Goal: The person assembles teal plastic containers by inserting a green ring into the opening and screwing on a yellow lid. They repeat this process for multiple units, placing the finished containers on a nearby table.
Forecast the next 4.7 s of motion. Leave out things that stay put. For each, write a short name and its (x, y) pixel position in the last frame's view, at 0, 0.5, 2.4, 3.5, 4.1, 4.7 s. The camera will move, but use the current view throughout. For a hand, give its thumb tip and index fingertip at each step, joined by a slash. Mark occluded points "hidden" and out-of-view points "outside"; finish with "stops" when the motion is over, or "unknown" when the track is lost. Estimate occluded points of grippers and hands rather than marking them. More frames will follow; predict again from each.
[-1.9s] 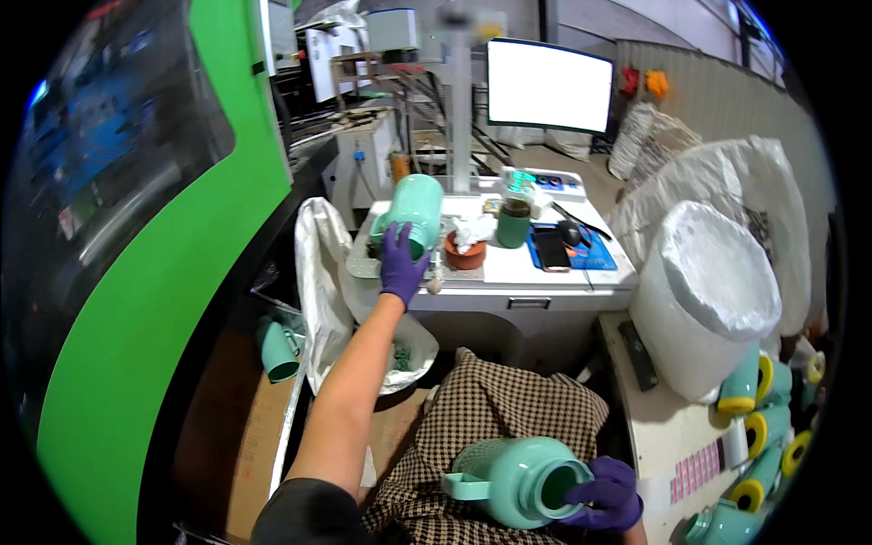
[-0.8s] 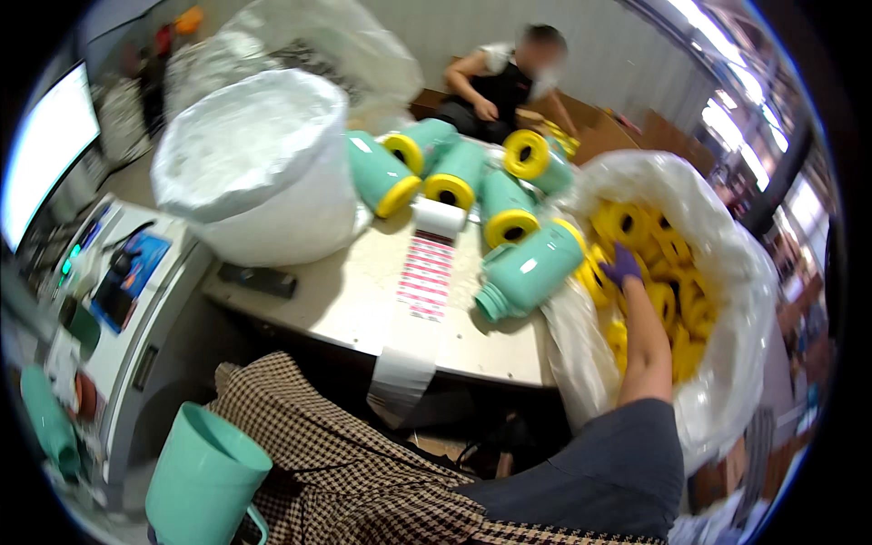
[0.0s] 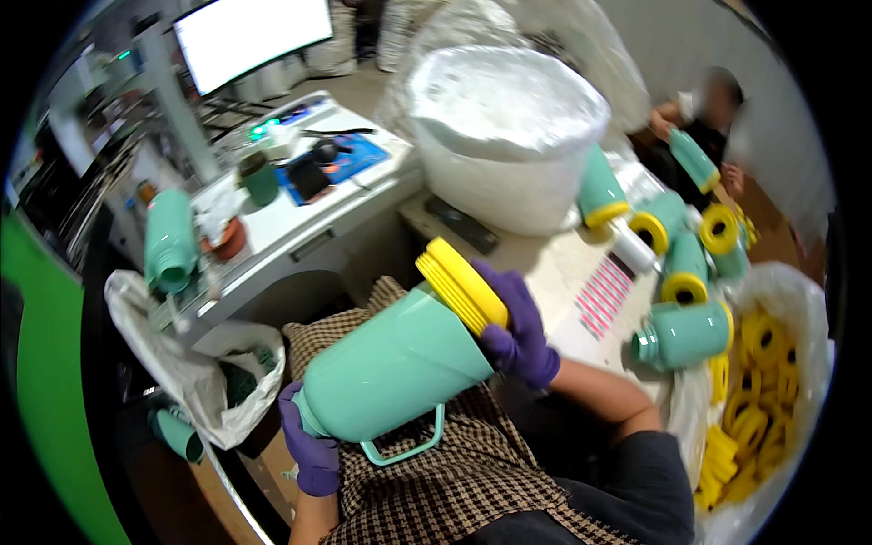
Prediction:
teal plastic jug with handle: (392, 371) (334, 388) (642, 214) (692, 195) stops
teal plastic jug with handle: (177, 433) (177, 433) (185, 437) (262, 412) (271, 439) (264, 444)
yellow screw-on lid: (462, 287) (418, 335) (651, 233) (690, 225) stops
small teal plastic sprue: hidden hidden hidden (320, 412) (368, 433) (371, 441)
left hand: (283, 399)/(299, 384) (251, 427)/(260, 407) (185, 461)/(176, 462) (306, 477)/(235, 451) (368, 454)/(324, 426) (363, 454)/(326, 418)
right hand: (495, 327)/(496, 259) (446, 374)/(430, 318) (579, 241)/(574, 224) (324, 449)/(307, 355) (375, 469)/(356, 444) (367, 431)/(369, 439)

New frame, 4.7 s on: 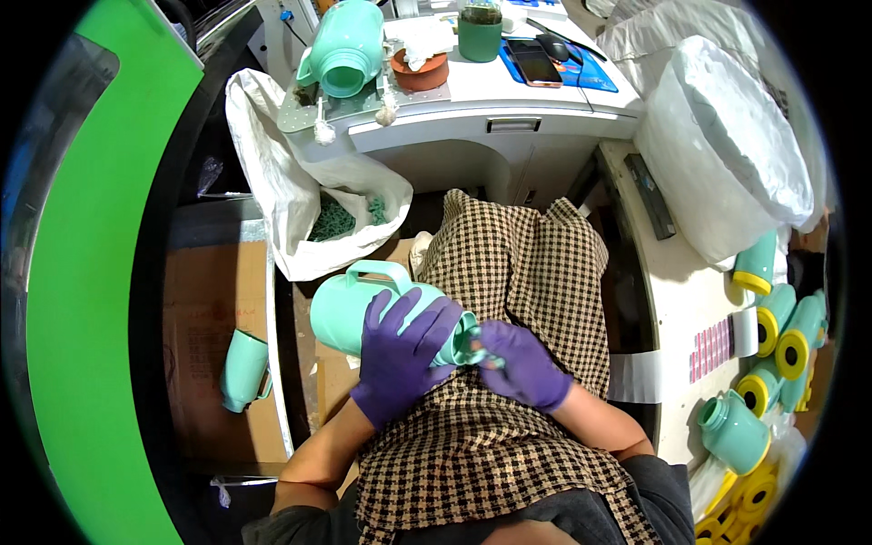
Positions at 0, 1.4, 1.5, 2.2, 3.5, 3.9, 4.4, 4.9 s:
teal plastic jug with handle: (386, 316) (407, 305) (405, 308) (383, 296) (440, 268) (500, 284) (501, 283) (499, 290)
small red and white sticker: hidden hidden hidden hidden hidden (692, 367) (648, 315) (539, 253)
left hand: (453, 361)/(448, 309) (423, 338)/(409, 321) (419, 338)/(405, 320) (411, 328)/(370, 277) (456, 342)/(460, 295) (459, 392)/(468, 388) (459, 386)/(487, 388) (462, 371)/(491, 378)
right hand: (488, 346)/(480, 353) (754, 145)/(756, 145) (758, 142)/(757, 141) (468, 292)/(473, 279) (541, 347)/(545, 318) (687, 366)/(695, 364) (658, 321)/(660, 317) (555, 241)/(558, 250)

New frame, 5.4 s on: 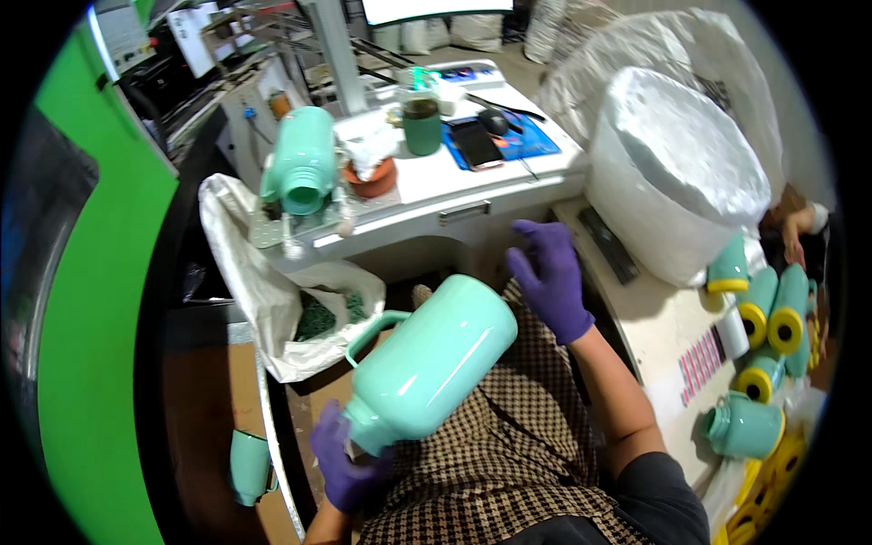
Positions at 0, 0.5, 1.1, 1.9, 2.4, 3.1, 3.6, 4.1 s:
teal plastic jug with handle: (302, 159) (297, 188) (566, 431) (527, 420) (486, 389) hidden hidden (506, 348)
teal plastic jug with handle: (429, 361) (203, 352) (300, 157) (316, 151) stops
yellow screw-on lid: (748, 479) (748, 479) (748, 479) (748, 479) (748, 479) (737, 476) (737, 474) (816, 351)
left hand: (388, 448)/(361, 416) (236, 433)/(205, 428) (325, 202)/(304, 181) (492, 436)/(509, 326) (438, 339)/(437, 299) (610, 347)/(611, 315) (599, 344)/(599, 308) (469, 331)/(452, 297)
right hand: (500, 261)/(509, 231) (340, 231)/(333, 224) (641, 445)/(642, 423) (531, 439)/(538, 396) (700, 385)/(707, 364) (723, 462)/(745, 462) (724, 459)/(743, 459) (807, 372)/(817, 361)

